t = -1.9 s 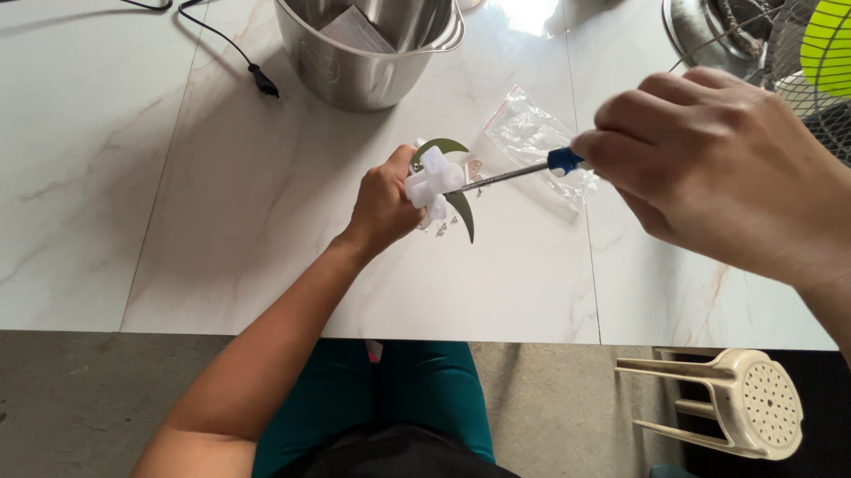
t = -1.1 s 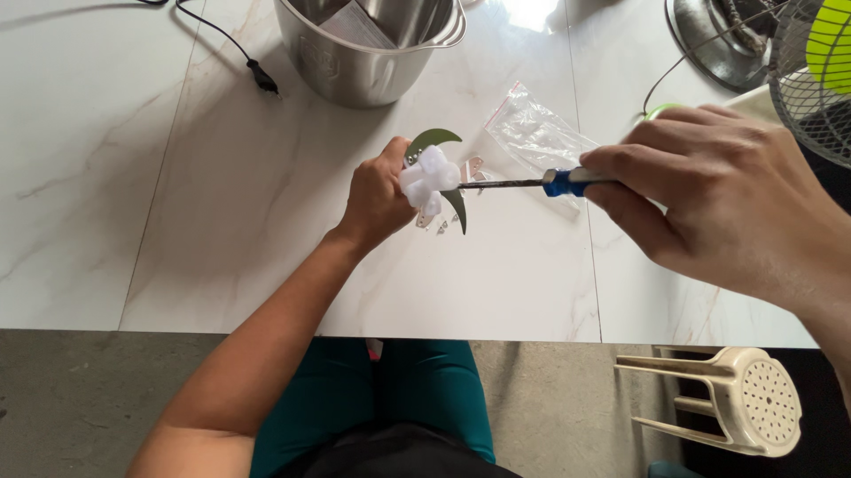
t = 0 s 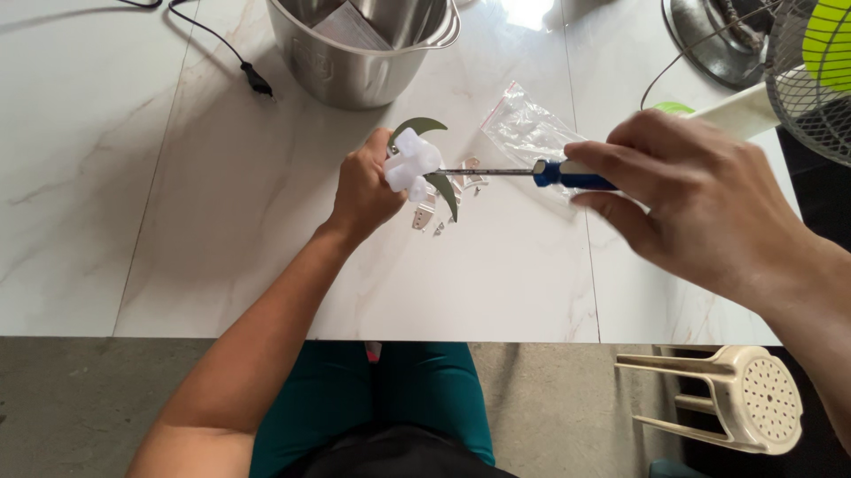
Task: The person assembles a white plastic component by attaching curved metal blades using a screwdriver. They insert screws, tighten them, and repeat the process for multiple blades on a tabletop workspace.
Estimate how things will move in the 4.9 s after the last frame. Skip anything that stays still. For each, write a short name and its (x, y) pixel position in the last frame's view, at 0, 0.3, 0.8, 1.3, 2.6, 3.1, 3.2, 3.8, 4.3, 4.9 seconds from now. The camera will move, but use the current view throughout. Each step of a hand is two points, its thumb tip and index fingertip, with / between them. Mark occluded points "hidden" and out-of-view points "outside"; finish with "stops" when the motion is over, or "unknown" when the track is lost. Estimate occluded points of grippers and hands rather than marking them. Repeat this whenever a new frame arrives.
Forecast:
blue-handled screwdriver: (545, 173) (548, 171) (549, 180) (552, 175) (540, 212) (520, 215) (528, 215) (525, 232) (527, 235) (534, 229)
white plastic blade shaft with attached blades: (412, 163) (416, 166) (415, 171) (406, 171) (401, 183) (382, 158) (404, 170) (397, 205) (396, 211) (399, 201)
left hand: (404, 163)/(396, 151) (410, 169)/(397, 157) (424, 164)/(396, 139) (409, 167)/(398, 152) (414, 170)/(389, 152) (399, 151)/(374, 128) (395, 171)/(379, 130) (377, 207)/(386, 191) (374, 205)/(381, 195) (375, 201)/(378, 184)
right hand: (584, 199)/(577, 166) (595, 197)/(591, 164) (594, 177)/(601, 190) (591, 191)/(598, 173) (565, 227)/(560, 214) (545, 255)/(547, 212) (547, 249)/(547, 216) (551, 254)/(538, 230) (554, 239)/(536, 243) (535, 242)/(555, 216)

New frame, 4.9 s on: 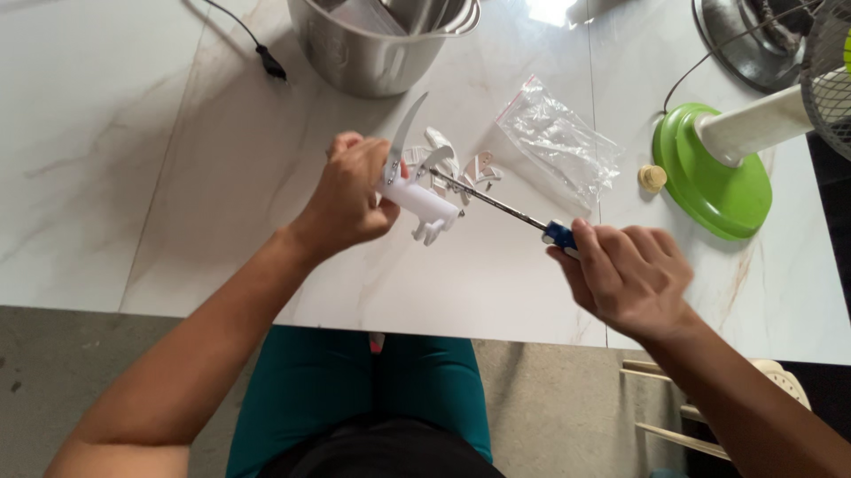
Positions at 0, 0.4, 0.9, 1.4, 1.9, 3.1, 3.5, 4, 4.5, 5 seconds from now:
blue-handled screwdriver: (552, 232) (533, 245) (544, 239) (528, 242) (541, 238) (510, 252) (521, 234) (524, 240) (524, 243) (535, 232)
white plastic blade shaft with attached blades: (414, 198) (406, 202) (404, 204) (404, 194) (402, 197) (389, 222) (386, 204) (395, 206) stops
left hand: (388, 197)/(393, 179) (381, 187)/(391, 171) (384, 196)/(387, 185) (377, 182)/(383, 165) (379, 182)/(382, 176) (358, 206)/(366, 205) (361, 198)/(366, 184) (365, 189)/(374, 184) (367, 197)/(377, 187) (368, 199)/(377, 188)
right hand: (551, 246)/(574, 220) (549, 252)/(536, 250) (551, 254)/(568, 231) (548, 262)/(542, 247) (551, 270)/(562, 238) (537, 246)/(523, 257) (538, 253)/(547, 230) (541, 256)/(543, 246) (552, 233)/(532, 262) (546, 254)/(560, 225)

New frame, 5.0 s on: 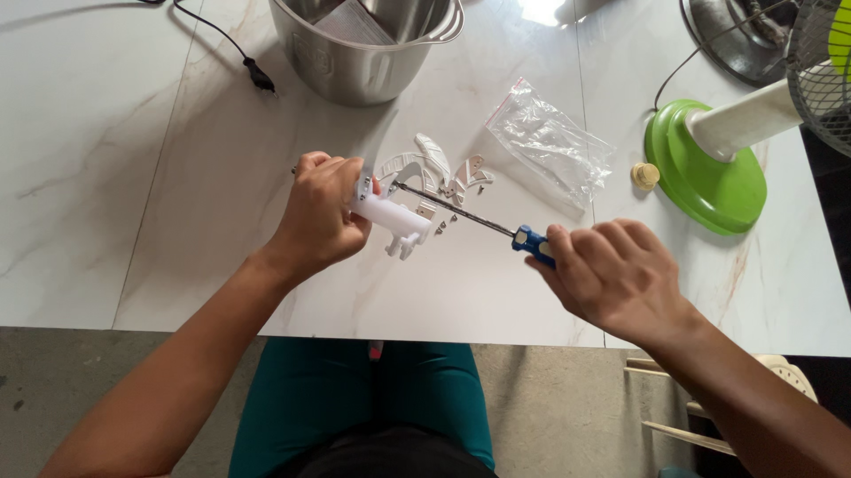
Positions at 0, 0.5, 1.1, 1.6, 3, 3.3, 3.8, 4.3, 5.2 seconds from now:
blue-handled screwdriver: (521, 238) (514, 243) (535, 225) (473, 279) (453, 267) stops
white plastic blade shaft with attached blades: (387, 215) (386, 217) (396, 204) (343, 159) (379, 225) (393, 216) (353, 149) (376, 183) (354, 231)
left hand: (359, 208)/(367, 197) (357, 202)/(363, 196) (376, 206)/(377, 184) (375, 200)/(372, 180) (396, 247)/(397, 242) (405, 247)/(407, 214) (373, 187)/(364, 176) (382, 212)/(373, 193) (375, 223)/(366, 204)
right hand: (537, 258)/(549, 229) (524, 260)/(529, 255) (552, 249)/(560, 231) (482, 299)/(486, 279) (434, 234)/(430, 260) (451, 213)/(447, 233) (492, 201)/(484, 206) (472, 251)/(472, 249) (473, 208)/(477, 209)

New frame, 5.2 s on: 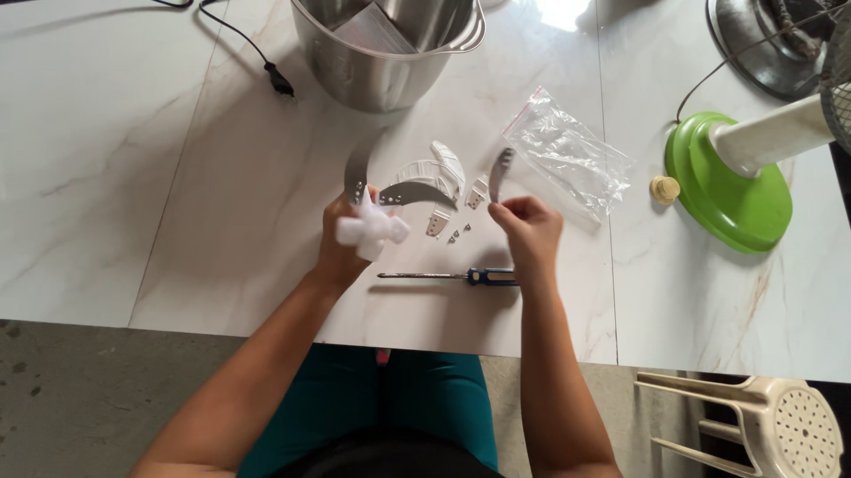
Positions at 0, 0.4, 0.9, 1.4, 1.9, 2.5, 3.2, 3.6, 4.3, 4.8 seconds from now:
white plastic blade shaft with attached blades: (371, 227) (390, 188) (410, 193) (406, 189) (394, 151) (433, 172) (418, 194) (427, 220) (410, 228) (417, 244)
curved metal blade: (499, 174) (462, 194) (456, 208) (530, 190) (522, 210) (504, 207) (482, 210) (467, 219) (447, 232) (448, 236)
left hand: (392, 220)/(384, 199) (441, 209)/(440, 200) (438, 226)/(439, 228) (435, 218)/(434, 222) (427, 182)/(425, 180) (439, 204)/(439, 184) (404, 198)/(431, 232) (388, 197)/(428, 224) (396, 197)/(419, 226) (404, 211)/(419, 232)
right hand: (492, 207)/(497, 207) (458, 229)/(455, 229) (480, 206)/(469, 203) (548, 190)/(531, 188) (531, 207)/(514, 207) (502, 223)/(503, 203) (495, 221)/(495, 209) (478, 237)/(474, 218) (464, 249)/(454, 236) (463, 257)/(454, 242)

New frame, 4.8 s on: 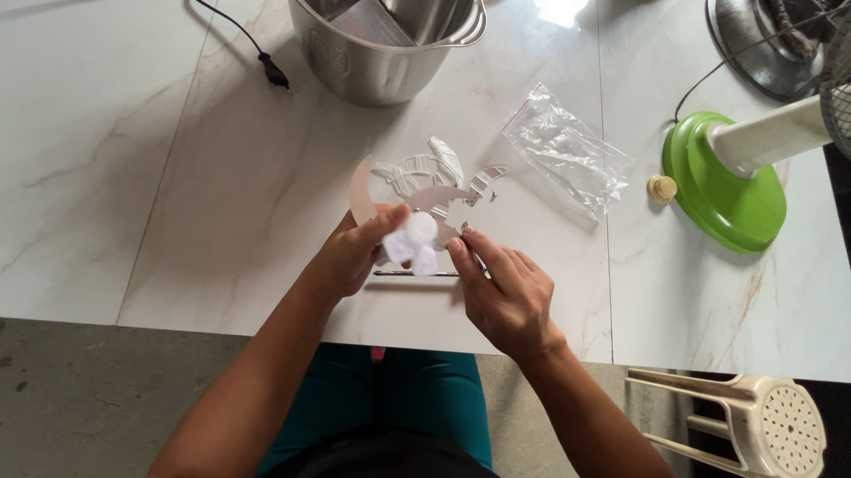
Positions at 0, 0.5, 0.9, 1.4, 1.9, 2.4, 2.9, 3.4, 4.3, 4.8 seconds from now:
white plastic blade shaft with attached blades: (414, 242) (410, 230) (404, 236) (432, 226) (428, 237) (432, 251) (434, 248) (424, 247) (403, 231) (404, 226)
curved metal blade: (451, 235) (447, 228) (458, 222) (504, 215) (494, 209) (478, 228) (467, 229) (461, 232) (440, 253) (446, 247)
left hand: (402, 208)/(415, 229) (396, 198)/(415, 227) (389, 200)/(416, 223) (405, 187)/(428, 203) (414, 193)/(435, 204) (434, 222)/(441, 215) (428, 212)/(439, 211) (422, 209)/(433, 215) (413, 174)/(428, 203) (413, 157)/(421, 188)
right hand: (462, 255)/(453, 240) (461, 254)/(451, 234) (476, 243)/(464, 225) (521, 228)/(518, 204) (508, 219)/(502, 208) (499, 226)/(488, 216) (486, 237)/(483, 216) (473, 241)/(469, 220) (446, 244)/(431, 228) (452, 238)/(433, 225)

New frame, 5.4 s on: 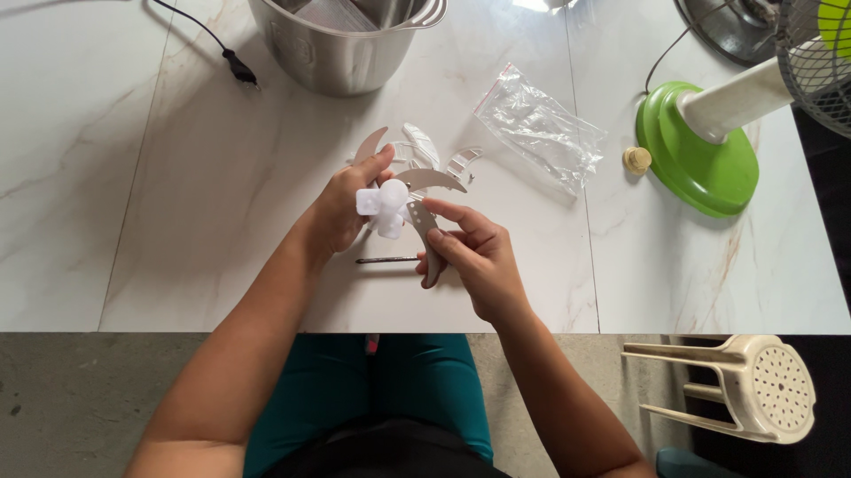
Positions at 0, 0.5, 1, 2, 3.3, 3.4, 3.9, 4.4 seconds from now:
white plastic blade shaft with attached blades: (386, 206) (392, 207) (386, 205) (390, 199) (359, 185) (363, 185) (391, 179) (395, 186)
curved metal blade: (428, 235) (429, 234) (422, 233) (424, 232) (394, 233) (397, 233) (418, 227) (424, 231)
small metal screw: (471, 179) (471, 179) (471, 179) (471, 179) (471, 179) (471, 184) (424, 193) hidden
left hand: (388, 146)/(401, 185) (391, 147)/(400, 192) (388, 140)/(406, 174) (343, 215)/(353, 232) (384, 208)/(386, 221) (387, 206)/(389, 219) (407, 203)/(398, 221) (419, 208)/(405, 227)
right hand: (435, 234)/(425, 206) (433, 229)/(422, 220) (428, 230)/(409, 219) (430, 225)/(412, 213) (482, 179)/(481, 167) (480, 180)/(480, 174) (461, 196)/(453, 187) (430, 197)/(433, 193)

